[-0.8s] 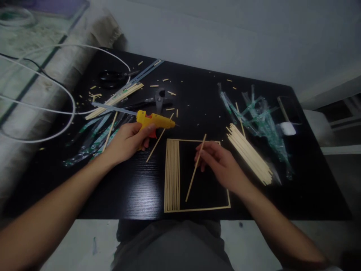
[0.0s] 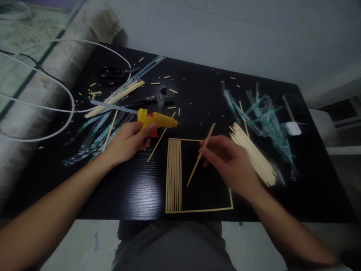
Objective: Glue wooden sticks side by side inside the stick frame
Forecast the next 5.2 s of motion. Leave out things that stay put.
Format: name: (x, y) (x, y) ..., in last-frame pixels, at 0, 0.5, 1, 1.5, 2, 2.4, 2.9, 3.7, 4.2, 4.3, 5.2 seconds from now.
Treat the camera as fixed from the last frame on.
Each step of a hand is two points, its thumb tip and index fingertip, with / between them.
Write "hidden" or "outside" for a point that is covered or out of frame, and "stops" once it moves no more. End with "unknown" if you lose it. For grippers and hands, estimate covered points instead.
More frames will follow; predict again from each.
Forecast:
thin wooden stick: (200, 156) (191, 194) (185, 176) (183, 175) (187, 174) (204, 173) (191, 174) (184, 174) stops
right hand: (199, 150)/(199, 147) (197, 200)/(184, 199) (193, 183)/(182, 182) (190, 184)/(181, 182) (197, 196)/(187, 199) (207, 185)/(196, 190) (181, 162)/(186, 155) (191, 173)/(181, 173) (187, 179)/(182, 174) (185, 181)/(180, 171) (184, 182)/(180, 153)

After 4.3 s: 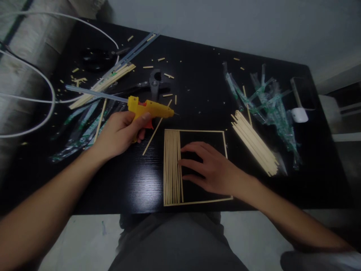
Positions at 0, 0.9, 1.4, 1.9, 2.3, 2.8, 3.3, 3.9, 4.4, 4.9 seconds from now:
yellow hot glue gun: (147, 109) (147, 109) (148, 109) (147, 110) (148, 110) (136, 101) (140, 102) stops
thin wooden stick: (181, 167) (181, 168) (196, 167) (202, 169) (213, 162) (187, 170) (183, 170) (181, 168) stops
left hand: (150, 114)/(141, 137) (153, 114)/(142, 138) (152, 114)/(142, 136) (152, 115)/(142, 137) (150, 115)/(141, 138) (145, 104)/(138, 135) (146, 106)/(139, 135) stops
right hand: (184, 174)/(178, 164) (182, 175)/(177, 145) (194, 147)/(195, 144) (201, 147)/(201, 139) (203, 145)/(199, 137) (193, 190)/(185, 180) (182, 193)/(175, 184) (182, 202)/(178, 187) (182, 196)/(178, 185) (179, 203)/(177, 182)

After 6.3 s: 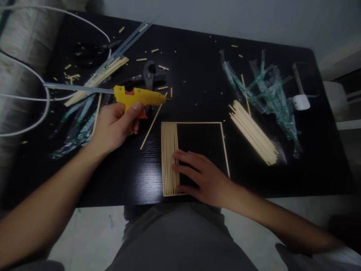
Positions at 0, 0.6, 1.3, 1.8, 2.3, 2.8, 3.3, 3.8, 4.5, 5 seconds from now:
yellow hot glue gun: (138, 97) (157, 110) (167, 119) (168, 121) (169, 122) (169, 122) (166, 122) (154, 116) (136, 104) (142, 117)
left hand: (144, 103)/(137, 130) (169, 140)/(156, 114) (174, 152)/(165, 114) (174, 152)/(166, 117) (173, 152)/(166, 118) (174, 152)/(168, 118) (174, 148)/(163, 118) (165, 137)/(150, 117) (147, 118)/(144, 114) (149, 123)/(141, 126)
right hand: (176, 188)/(173, 168) (178, 195)/(172, 181) (182, 195)/(172, 182) (180, 193)/(173, 184) (184, 195)/(175, 189) (184, 196)/(174, 189) (184, 162)/(179, 159) (178, 156)/(174, 151) (178, 154)/(175, 152) (178, 152)/(175, 151)

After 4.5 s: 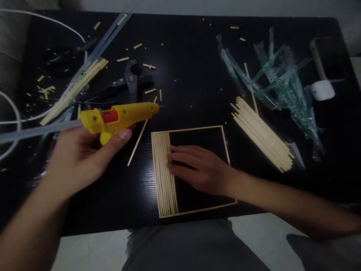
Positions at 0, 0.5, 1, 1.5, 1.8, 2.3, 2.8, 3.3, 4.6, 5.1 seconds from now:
yellow hot glue gun: (116, 118) (129, 130) (131, 130) (132, 128) (133, 130) (134, 132) (131, 130) (133, 131) (132, 132) (132, 128)
left hand: (131, 134)/(129, 127) (136, 137)/(130, 139) (141, 138)/(130, 143) (140, 137)/(123, 145) (140, 139)/(131, 142) (141, 143)/(137, 141) (140, 140)/(138, 138) (140, 142)/(140, 138) (138, 143)/(138, 141) (139, 140)/(141, 134)
right hand: (173, 170)/(170, 167) (173, 168)/(170, 166) (174, 170)/(168, 168) (174, 168)/(169, 167) (173, 168)/(169, 167) (173, 167)/(168, 166) (173, 168)/(168, 167) (171, 169)/(164, 160) stops

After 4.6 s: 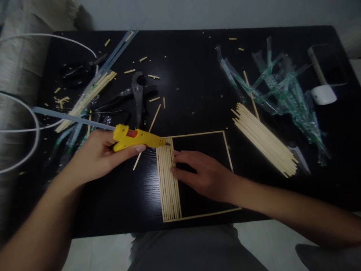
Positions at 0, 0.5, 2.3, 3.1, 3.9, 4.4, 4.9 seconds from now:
yellow hot glue gun: (137, 138) (137, 134) (134, 132) (128, 121) (132, 121) (130, 119) (129, 120)
left hand: (143, 148)/(143, 146) (143, 145)/(145, 139) (141, 140)/(132, 141) (137, 130)/(134, 125) (138, 130)/(138, 129) (136, 128)/(132, 134) (135, 128)/(132, 133)
right hand: (175, 173)/(167, 164) (175, 173)/(167, 164) (176, 173)/(170, 171) (208, 140)/(204, 140) (249, 144)/(246, 142) unknown

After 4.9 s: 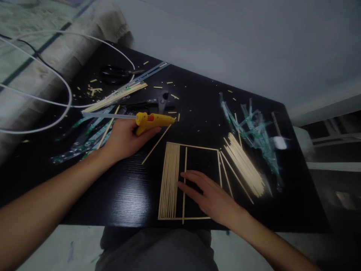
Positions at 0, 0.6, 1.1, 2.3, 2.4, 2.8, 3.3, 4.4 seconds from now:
yellow hot glue gun: (153, 121) (152, 122) (152, 122) (156, 140) (155, 141) stops
left hand: (157, 129)/(150, 132) (158, 129)/(149, 133) (158, 130)/(150, 132) (161, 145)/(152, 147) (161, 146)/(152, 148) (164, 148)/(148, 152) (164, 149)/(148, 152) (163, 151)/(150, 152)
right hand: (188, 189)/(175, 183) (187, 189)/(177, 182) (184, 185)/(178, 177) (179, 177)/(178, 162) (180, 176)/(179, 162) (178, 181)/(178, 163) (179, 179)/(178, 164) (183, 175)/(178, 163)

